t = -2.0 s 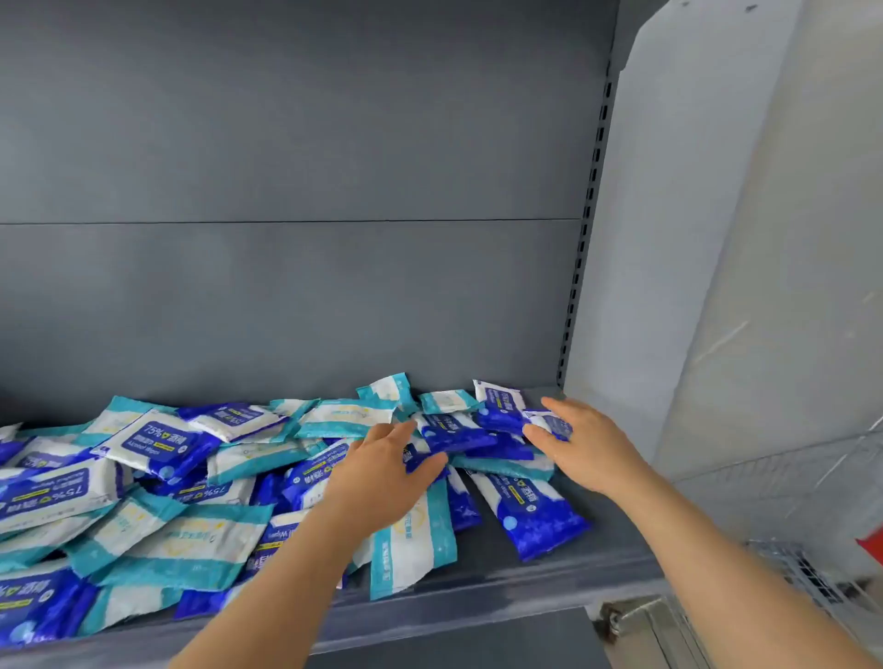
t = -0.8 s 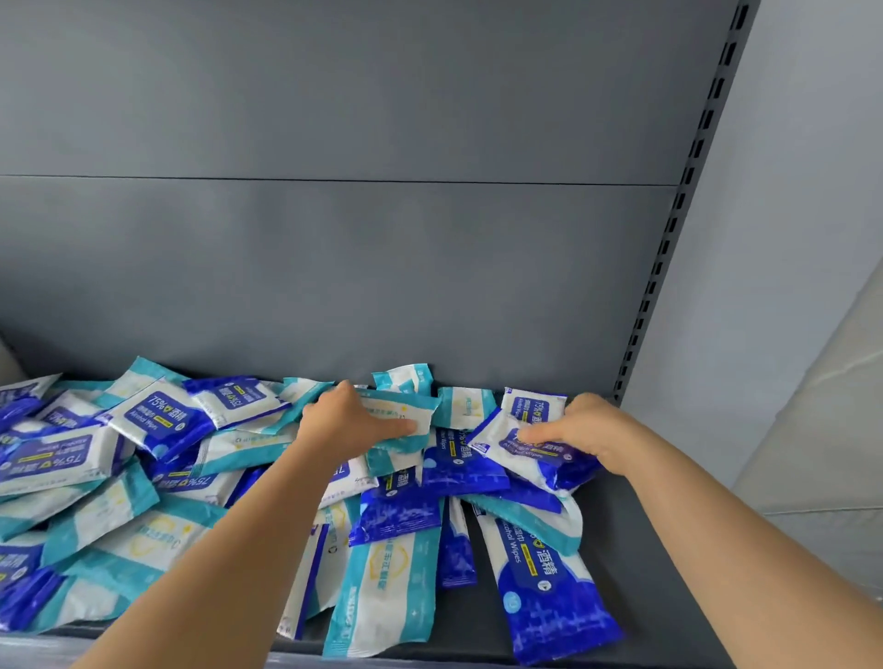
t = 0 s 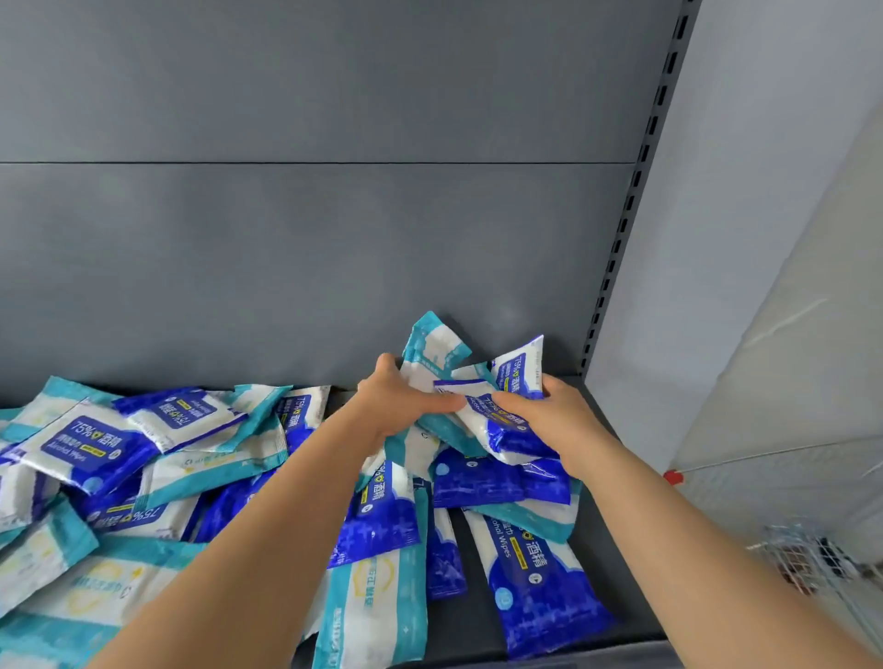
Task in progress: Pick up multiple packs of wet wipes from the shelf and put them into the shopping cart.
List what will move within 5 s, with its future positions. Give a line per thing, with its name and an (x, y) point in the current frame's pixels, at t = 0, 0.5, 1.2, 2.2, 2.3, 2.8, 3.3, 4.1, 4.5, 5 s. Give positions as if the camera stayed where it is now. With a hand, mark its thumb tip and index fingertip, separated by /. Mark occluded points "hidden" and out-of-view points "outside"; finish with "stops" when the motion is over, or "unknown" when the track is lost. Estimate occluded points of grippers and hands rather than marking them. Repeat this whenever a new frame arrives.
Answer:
bunch of blue and teal wet wipe packs: (476, 407) (500, 397) (529, 393) outside outside (796, 539) (725, 577) (733, 600) stops
left hand: (471, 397)/(420, 375) (487, 381)/(450, 366) (514, 365)/(471, 342) outside/(860, 450) outside/(849, 469) (792, 520)/(755, 514) (717, 560)/(695, 560) (819, 507)/(782, 493) (858, 509)/(799, 479) (603, 603)/(528, 554)
right hand: (491, 395)/(507, 387) (522, 373)/(532, 364) (560, 366)/(567, 351) outside outside (808, 523)/(799, 519) (731, 562)/(730, 557) (826, 505)/(799, 482) (863, 496)/(821, 452) (681, 570)/(630, 488)

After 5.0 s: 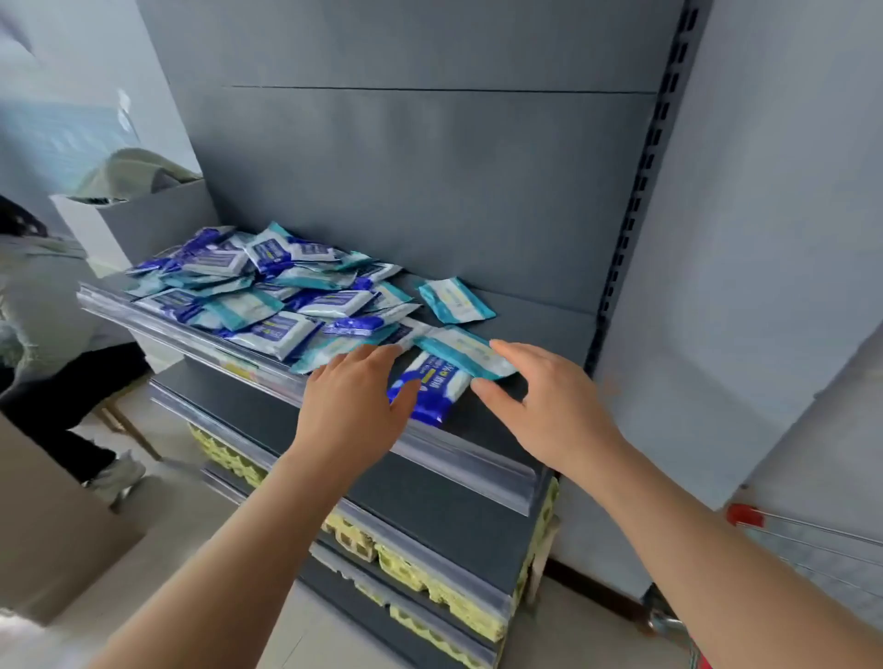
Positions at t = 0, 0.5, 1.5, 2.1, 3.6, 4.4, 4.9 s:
bunch of blue and teal wet wipe packs: (421, 356) (421, 356) (421, 355) (467, 338) (456, 330) (475, 357) (622, 372)
left hand: (418, 375)/(399, 340) (378, 345)/(369, 311) (383, 333)/(388, 320) (405, 337)/(375, 329) (413, 300)/(415, 281) (441, 302)/(437, 305) (588, 298)/(579, 294)
right hand: (473, 377)/(490, 337) (403, 383)/(434, 324) (419, 366)/(477, 342) (499, 325)/(524, 304) (453, 313)/(466, 304) (445, 314)/(467, 304) (599, 326)/(625, 308)

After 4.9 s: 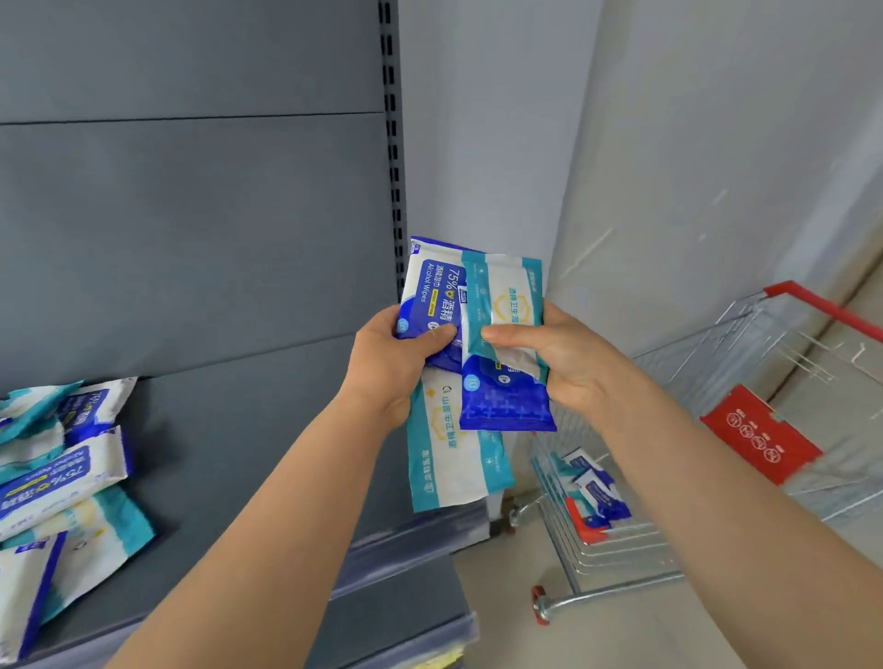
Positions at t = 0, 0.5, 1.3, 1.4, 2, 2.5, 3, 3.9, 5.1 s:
bunch of blue and teal wet wipe packs: (473, 361) (634, 411) (578, 496) (571, 500) (568, 492) (577, 504) (577, 504) hidden hidden
bunch of blue and teal wet wipe packs: (55, 524) (55, 524) (55, 524) (55, 524) (55, 524) (55, 524) (55, 524) (55, 524) outside
left hand: (451, 315)/(431, 314) (665, 361)/(642, 361) (582, 450)/(566, 448) (574, 457)/(558, 454) (577, 448)/(563, 448) (612, 395)/(592, 392) (559, 457)/(520, 442) outside outside
right hand: (478, 335)/(481, 310) (689, 369)/(682, 355) (601, 450)/(597, 440) (594, 456)/(593, 444) (603, 454)/(596, 447) (623, 388)/(600, 376) (578, 429)/(535, 395) (79, 479)/(77, 435) (87, 530)/(153, 509)

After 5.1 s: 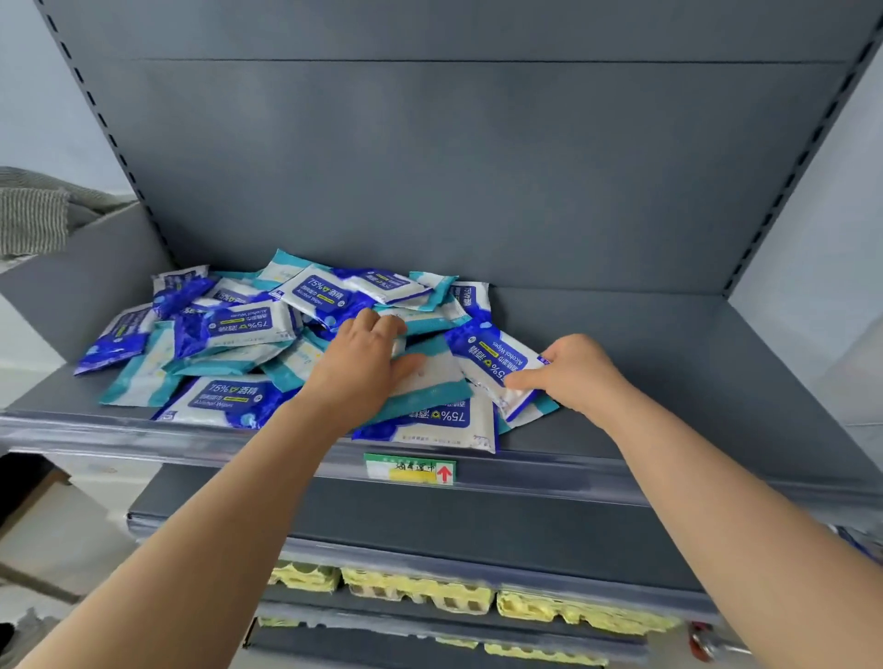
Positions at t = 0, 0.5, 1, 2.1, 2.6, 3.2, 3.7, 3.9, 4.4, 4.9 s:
bunch of blue and teal wet wipe packs: (448, 379) (451, 382) (458, 294) (500, 307) (526, 321) (532, 310) (556, 329) (580, 304) (841, 322) outside
left hand: (426, 352)/(406, 325) (454, 408)/(421, 360) (413, 266)/(385, 291) (487, 293)/(447, 305) (518, 302)/(465, 298) (523, 292)/(493, 281) (560, 315)/(543, 318) (585, 287)/(557, 277) (839, 294)/(781, 272) outside
right hand: (502, 379)/(535, 382) (496, 382)/(522, 373) (506, 299)/(514, 297) (521, 285)/(523, 280) (554, 310)/(560, 292) (557, 299)/(565, 285) (586, 313)/(589, 307) (614, 289)/(619, 283) outside outside

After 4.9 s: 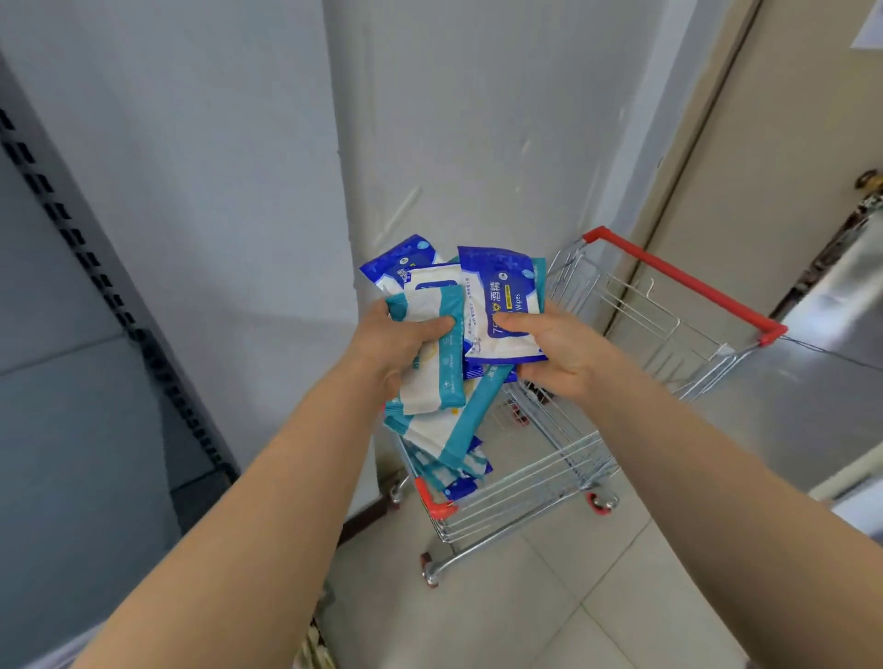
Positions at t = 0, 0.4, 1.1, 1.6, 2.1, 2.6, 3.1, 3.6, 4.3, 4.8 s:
bunch of blue and teal wet wipe packs: (459, 342) (478, 361) (465, 461) (465, 487) (466, 438) (466, 438) hidden hidden hidden hidden
left hand: (457, 321)/(423, 306) (481, 347)/(443, 351) (462, 461)/(443, 462) (452, 480)/(439, 493) (427, 404)/(407, 410) (250, 376)/(202, 364) unknown
right hand: (488, 318)/(484, 308) (491, 352)/(490, 349) (483, 459)/(477, 454) (486, 476)/(494, 480) (446, 397)/(436, 392) (282, 359)/(247, 328) outside outside outside outside

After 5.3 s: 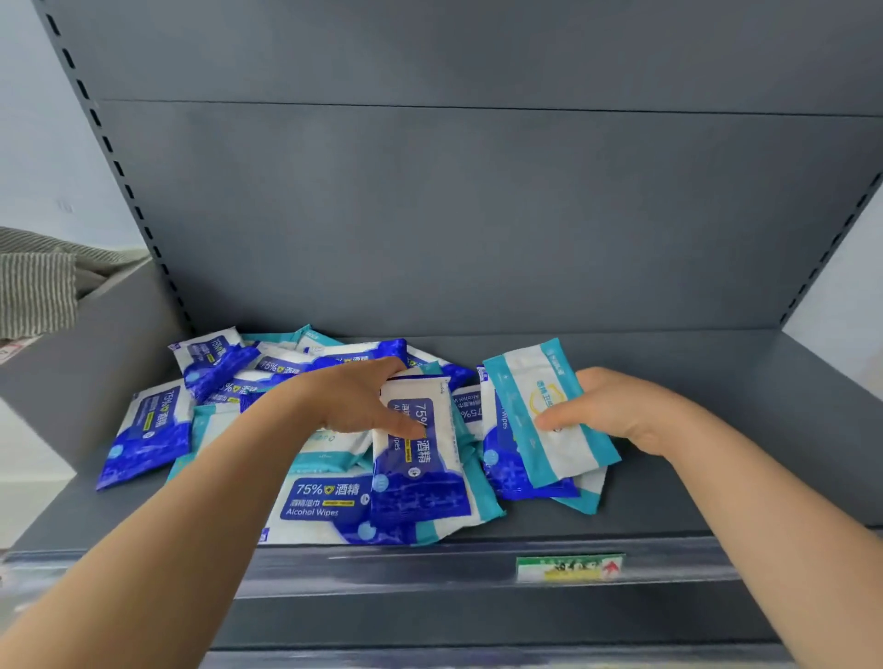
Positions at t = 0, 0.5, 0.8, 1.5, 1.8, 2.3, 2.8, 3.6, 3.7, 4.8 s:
bunch of blue and teal wet wipe packs: (483, 435) (520, 401) (494, 392) (467, 379) (507, 363) (514, 366) (564, 320) outside outside outside
left hand: (428, 428)/(413, 380) (438, 405)/(392, 360) (426, 379)/(389, 360) (425, 366)/(399, 342) (441, 354)/(419, 326) (482, 344)/(460, 334) (529, 305)/(510, 300) outside outside outside
right hand: (538, 427)/(533, 418) (596, 380)/(596, 369) (542, 370)/(541, 359) (488, 379)/(493, 365) (564, 351)/(571, 336) (546, 353)/(553, 334) (595, 310)/(604, 287) outside outside outside

